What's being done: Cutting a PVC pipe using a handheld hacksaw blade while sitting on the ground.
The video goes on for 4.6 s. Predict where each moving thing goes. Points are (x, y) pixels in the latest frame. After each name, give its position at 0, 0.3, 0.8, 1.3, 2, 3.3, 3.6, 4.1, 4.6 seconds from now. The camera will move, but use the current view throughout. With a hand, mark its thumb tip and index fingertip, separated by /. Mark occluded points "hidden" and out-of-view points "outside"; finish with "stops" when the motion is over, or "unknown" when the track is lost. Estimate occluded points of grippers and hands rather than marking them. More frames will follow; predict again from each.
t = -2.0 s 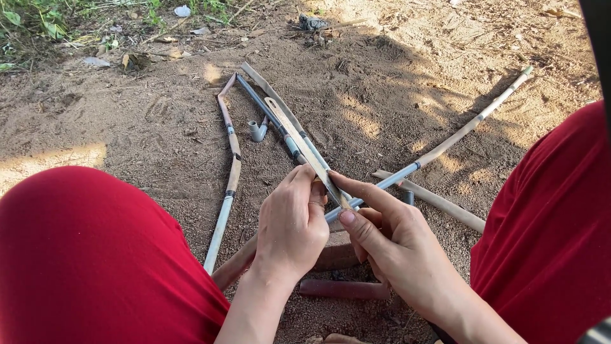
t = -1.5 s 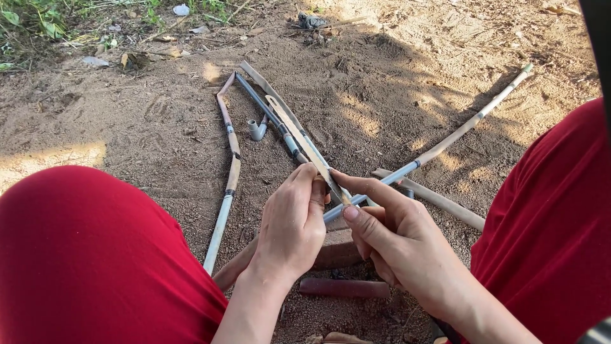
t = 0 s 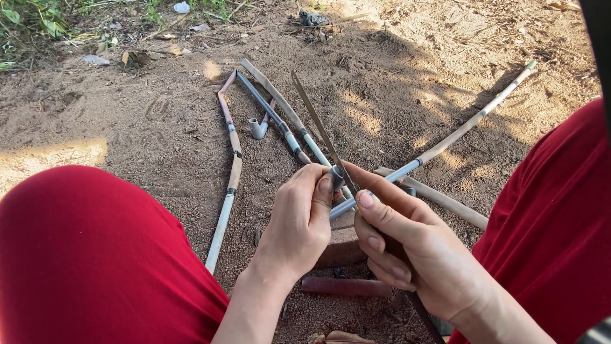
hacksaw blade with black taped handle: (349, 183) (351, 183) (337, 200) (340, 196) (331, 202) (339, 197) (330, 203) stops
short gray PVC pipe with reddish-brown sleeve: (310, 210) (287, 229) (253, 231) (252, 228) (254, 231) (267, 238) (262, 233) (261, 236) (253, 232)
left hand: (329, 178)/(340, 188) (330, 177)/(341, 183) (304, 173)/(318, 213) (308, 174)/(315, 210) (297, 173)/(319, 213) (303, 174)/(332, 212) (294, 169)/(321, 215) (288, 173)/(320, 212) (290, 173)/(317, 205)
right hand: (369, 197)/(340, 170) (369, 198)/(341, 165) (353, 212)/(330, 185) (358, 210)/(332, 197) (350, 219)/(325, 184) (355, 213)/(330, 185) (350, 223)/(322, 182) (353, 218)/(321, 181) (352, 218)/(324, 182)

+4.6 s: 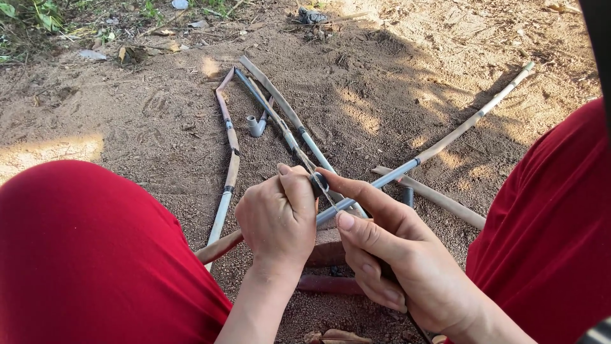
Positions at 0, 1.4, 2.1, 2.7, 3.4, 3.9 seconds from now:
hacksaw blade with black taped handle: (330, 201) (321, 202) (320, 209) (335, 195) (323, 203) (317, 215)
short gray PVC pipe with reddish-brown sleeve: (250, 229) (237, 218) (233, 217) (245, 223) (235, 221) (228, 220)
left hand: (288, 170)/(314, 202) (274, 164)/(287, 198) (261, 156)/(283, 196) (295, 167)/(303, 204) (268, 157)/(283, 198) (244, 156)/(278, 194)
right hand: (350, 215)/(322, 179) (335, 219)/(317, 176) (332, 229)/(321, 182) (343, 213)/(335, 169) (332, 223)/(325, 174) (329, 236)/(319, 184)

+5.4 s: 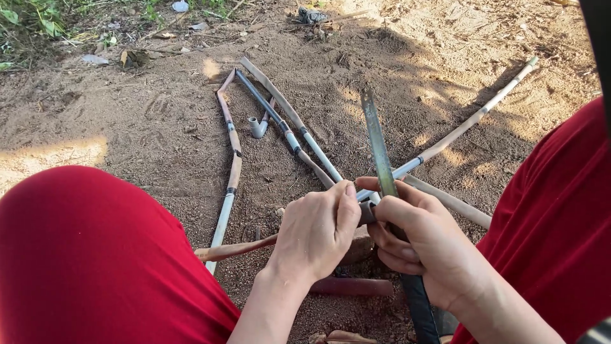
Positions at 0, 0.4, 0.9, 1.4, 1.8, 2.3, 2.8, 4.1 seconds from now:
hacksaw blade with black taped handle: (390, 193) (401, 214) (339, 195) (327, 202) (324, 202) (324, 205) (335, 197) (338, 197)
short gray PVC pipe with reddish-brown sleeve: (281, 237) (286, 239) (244, 222) (237, 222) (233, 224) (235, 228) (244, 227) (256, 236)
left hand: (350, 189)/(349, 218) (355, 185)/(353, 228) (296, 171)/(297, 212) (280, 166)/(285, 210) (270, 162)/(281, 207) (279, 169)/(282, 210) (295, 174)/(298, 215) (301, 185)/(308, 225)
right hand: (382, 210)/(356, 185) (390, 200)/(362, 183) (350, 206)/(328, 177) (337, 222)/(321, 187) (336, 224)/(318, 191) (334, 225)/(325, 193) (341, 216)/(330, 187) (346, 213)/(330, 194)

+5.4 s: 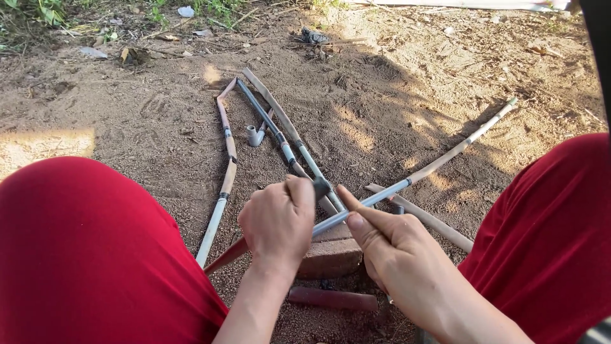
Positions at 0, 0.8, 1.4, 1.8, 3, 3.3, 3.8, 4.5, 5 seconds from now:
hacksaw blade with black taped handle: (342, 206) (328, 199) (335, 199) (334, 196) (341, 194) (336, 195) (337, 192) (331, 199) (342, 196)
short gray PVC pipe with reddish-brown sleeve: (254, 237) (250, 228) (247, 220) (249, 223) (247, 212) (245, 213) (244, 214) (253, 216) (258, 213)
left hand: (297, 178)/(310, 218) (290, 176)/(309, 213) (293, 181)/(315, 201) (296, 179)/(316, 203) (308, 191)/(319, 205) (300, 190)/(317, 209) (300, 190)/(319, 212) (287, 184)/(313, 207) (281, 177)/(318, 199)
right hand: (352, 220)/(332, 195) (337, 213)/(327, 165) (346, 206)/(324, 193) (350, 206)/(325, 200) (356, 204)/(336, 216) (349, 207)/(328, 215) (350, 206)/(333, 220) (348, 209)/(316, 209) (365, 206)/(325, 196)

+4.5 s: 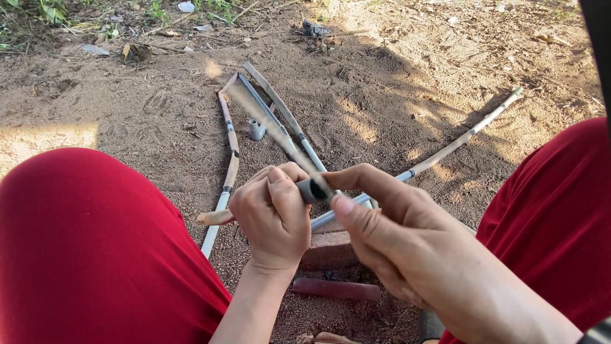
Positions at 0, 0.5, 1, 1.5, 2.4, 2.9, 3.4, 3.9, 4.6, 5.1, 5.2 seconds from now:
hacksaw blade with black taped handle: (327, 189) (338, 186) (342, 192) (339, 192) (375, 195) (393, 192) (344, 195) (337, 198) (338, 197) (334, 194) (334, 194)
short gray PVC pipe with reddish-brown sleeve: (250, 208) (255, 205) (264, 207) (271, 209) (313, 183) (330, 231) (273, 229) (249, 222) stops
left hand: (283, 176)/(310, 199) (277, 169)/(315, 190) (272, 164)/(309, 202) (279, 164)/(314, 205) (293, 147)/(332, 174) (321, 149)/(359, 167) (301, 165)/(318, 209) (297, 169)/(307, 206) (295, 169)/(306, 206) stops
right hand: (344, 199)/(313, 200) (362, 195)/(321, 187) (359, 190)/(314, 189) (358, 190)/(314, 174) (386, 163)/(328, 150) (403, 156)/(355, 150) (357, 197)/(326, 165) (345, 212)/(331, 177) (348, 211)/(331, 180) (344, 207)/(327, 185) (345, 207)/(328, 186)

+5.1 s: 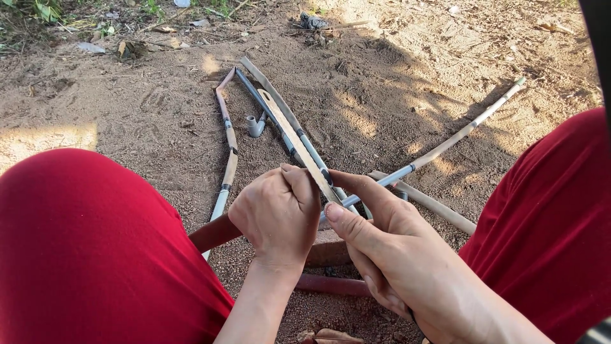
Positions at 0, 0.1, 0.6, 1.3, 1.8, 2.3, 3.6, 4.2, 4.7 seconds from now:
right hand: (339, 206)/(323, 183) (340, 205)/(324, 183) (336, 202)/(316, 181) (328, 206)/(310, 154) (325, 204)/(308, 163) (331, 201)/(315, 166) (339, 198)/(322, 176) (331, 197)/(327, 174) (326, 197)/(326, 173)

